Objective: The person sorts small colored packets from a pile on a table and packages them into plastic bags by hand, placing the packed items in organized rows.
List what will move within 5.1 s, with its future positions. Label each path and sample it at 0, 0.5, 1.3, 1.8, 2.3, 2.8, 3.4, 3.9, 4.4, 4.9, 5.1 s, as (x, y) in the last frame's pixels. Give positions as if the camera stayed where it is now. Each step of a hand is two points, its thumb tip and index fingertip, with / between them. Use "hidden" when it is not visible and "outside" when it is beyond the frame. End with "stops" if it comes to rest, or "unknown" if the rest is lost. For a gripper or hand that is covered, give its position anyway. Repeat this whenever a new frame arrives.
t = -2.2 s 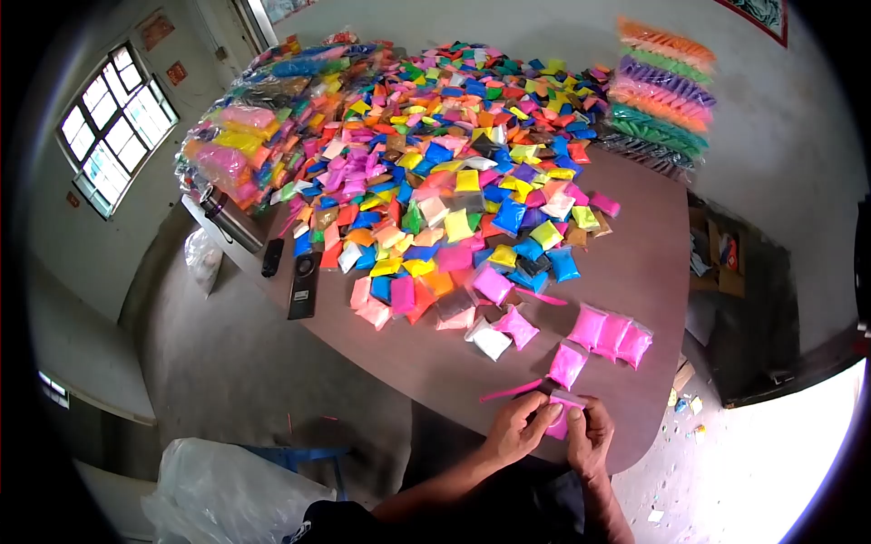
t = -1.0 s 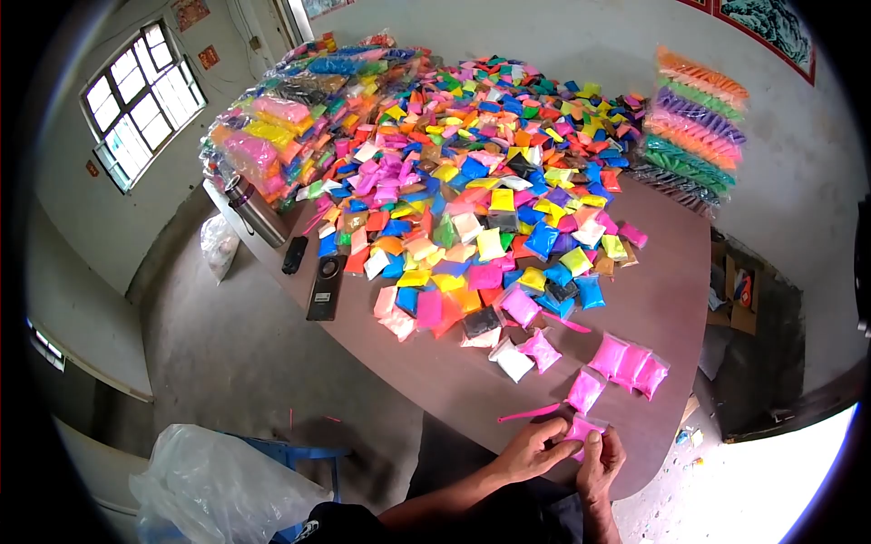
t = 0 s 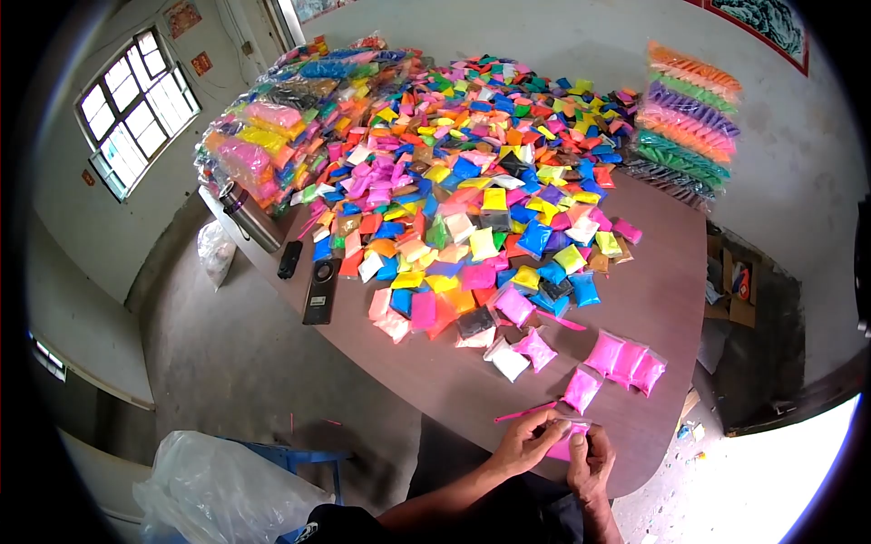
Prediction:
pink clay packet: (568, 441) (574, 434) (581, 424) (577, 431) (578, 437) (575, 438) (578, 432) (583, 429) (587, 429) (578, 435) (578, 441)
left hand: (564, 427)/(567, 428) (570, 432)/(570, 429) (569, 436)/(570, 432) (574, 428)/(573, 425) (578, 431)/(578, 426) (575, 427)/(575, 426) (580, 435)/(572, 436) (581, 439)/(568, 439) (580, 435)/(578, 428) stops
right hand: (576, 435)/(573, 430) (586, 434)/(578, 427) (593, 429)/(589, 422) (583, 434)/(582, 428) (592, 429)/(590, 429) stops

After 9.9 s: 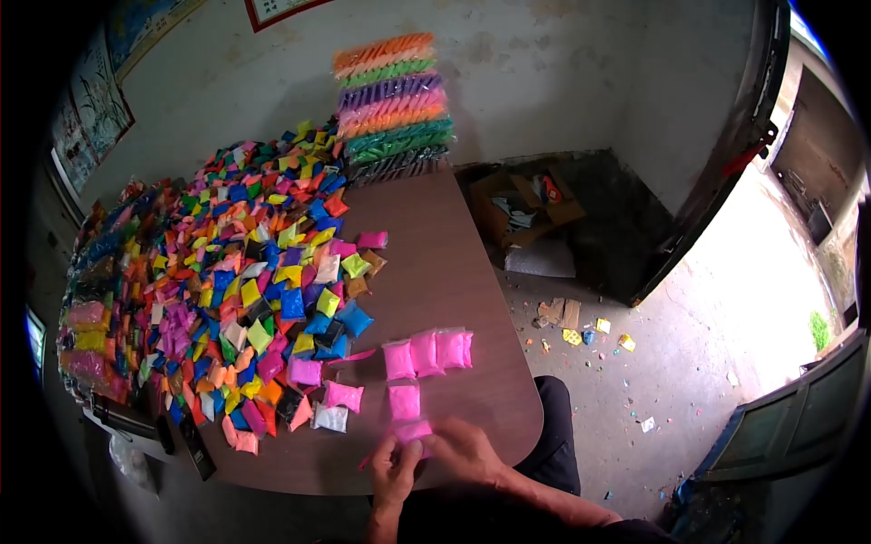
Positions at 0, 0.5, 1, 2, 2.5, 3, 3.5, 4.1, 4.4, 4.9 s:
pink clay packet: (414, 434) (417, 430) (424, 437) (426, 444) (426, 435) (426, 431) (422, 439) (427, 449) (463, 436) (466, 432)
pink plastic sculpting knife: (366, 460) (366, 460) (366, 460) (366, 460) (366, 460) (366, 460) (366, 460) (366, 460) (384, 438) (383, 435)
left hand: (415, 442)/(417, 434) (417, 444)/(417, 433) (422, 445)/(422, 446) (423, 441)/(425, 444) (425, 446)/(424, 445) (424, 443)/(420, 436) (417, 442)/(418, 442) (420, 448)/(419, 443) (375, 449)/(367, 442) (376, 448)/(372, 444)
right hand: (427, 442)/(424, 431) (427, 442)/(425, 429) (432, 439)/(430, 430) (434, 431)/(434, 431) (433, 429)/(431, 430) (432, 430)/(429, 422) (430, 439)/(428, 429) (434, 441)/(432, 433) (470, 430)/(469, 417) (478, 456)/(476, 436)

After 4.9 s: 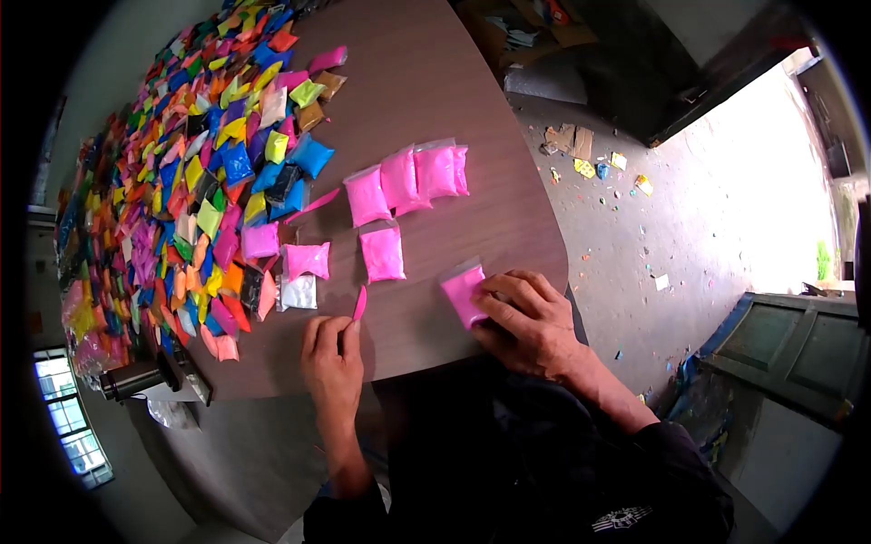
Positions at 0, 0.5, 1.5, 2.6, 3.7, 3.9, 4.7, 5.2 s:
pink clay packet: (465, 294) (467, 296) (496, 306) (491, 308) (493, 309) (493, 311) (589, 255) (609, 255)
pink plastic sculpting knife: (358, 309) (406, 322) (495, 280) (463, 300) (473, 295) (468, 294) (474, 332) (436, 309)
left hand: (354, 326)/(347, 322) (400, 335)/(392, 336) (481, 286)/(487, 283) (450, 308)/(450, 307) (471, 308)/(471, 306) (452, 304)/(450, 304) (466, 345)/(466, 341) (433, 325)/(430, 320)
right hand: (484, 328)/(480, 301) (487, 330)/(479, 306) (503, 339)/(502, 322) (501, 339)/(502, 321) (504, 339)/(503, 323) (506, 340)/(504, 323) (595, 279)/(599, 264) (632, 270)/(622, 252)

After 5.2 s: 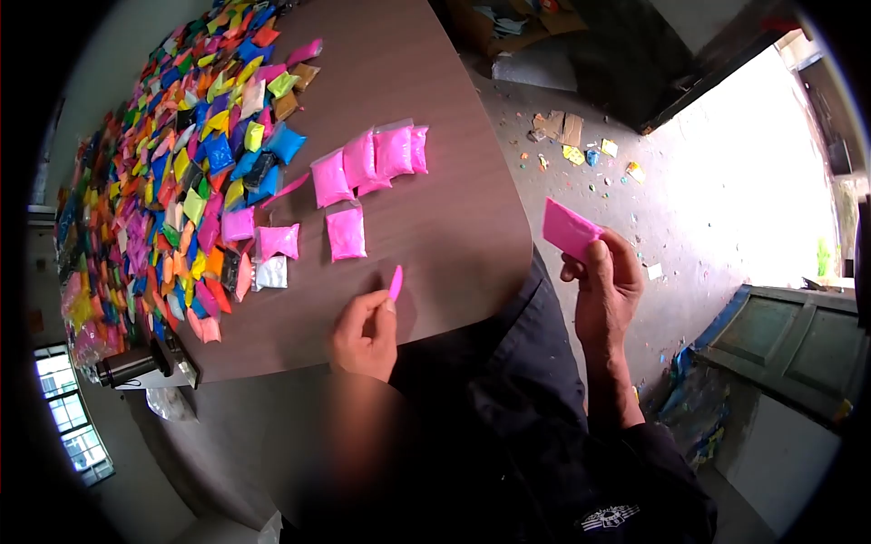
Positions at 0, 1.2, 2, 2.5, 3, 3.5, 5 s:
pink clay packet: (570, 230) (487, 257) (471, 266) (474, 267) (470, 263) stops
pink plastic sculpting knife: (395, 287) (452, 300) (445, 248) (470, 249) (464, 280) (451, 270) (438, 290)
left hand: (390, 302)/(388, 297) (436, 311)/(437, 309) (438, 257)/(433, 257) (451, 253)/(447, 254) (457, 283)/(450, 285) (442, 274)/(433, 277) (433, 294)/(426, 299)
right hand: (596, 246)/(587, 227) (518, 268)/(516, 259) (490, 297)/(483, 277) (495, 302)/(480, 281) (488, 296)/(480, 279) (485, 294)/(482, 276) (482, 288)/(475, 262)

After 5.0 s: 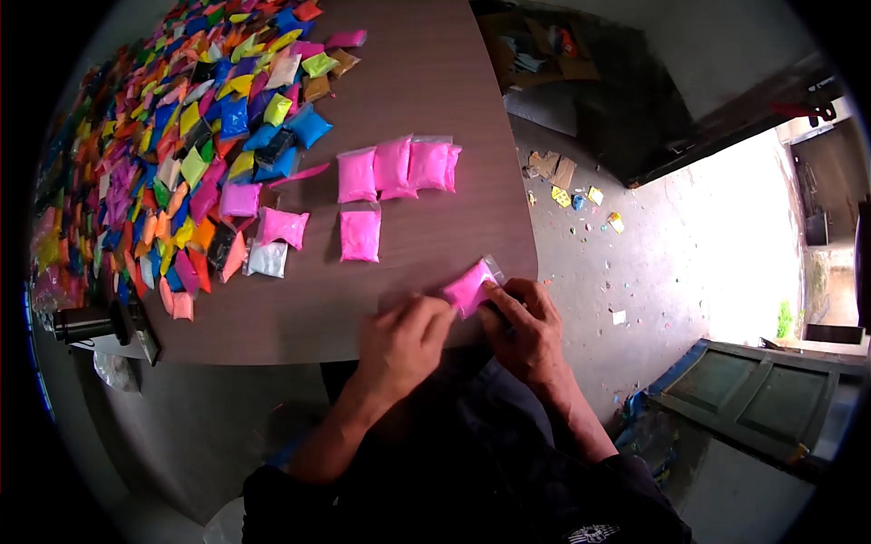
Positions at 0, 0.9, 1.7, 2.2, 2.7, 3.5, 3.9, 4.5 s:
pink clay packet: (472, 287) (456, 279) (410, 226) stops
pink clay packet: (359, 233) (359, 233) (359, 233) (360, 232) (370, 281) (386, 316) (381, 320) (381, 320)
pink plastic sculpting knife: (453, 307) (361, 285) (317, 275) (319, 263) (360, 279) (383, 319) (385, 349) (385, 343)
left hand: (446, 310)/(440, 314) (355, 299)/(346, 300) (312, 291)/(303, 290) (313, 277)/(304, 275) (354, 289)/(348, 282) (375, 319)/(376, 311) (369, 356)/(371, 352) (368, 351)/(371, 345)
right hand: (488, 311)/(489, 285) (447, 314)/(464, 281) (404, 256)/(403, 233) (377, 267)/(372, 247) (421, 312)/(399, 295) (403, 338)/(388, 300) (403, 362)/(381, 305) (400, 352)/(386, 292)

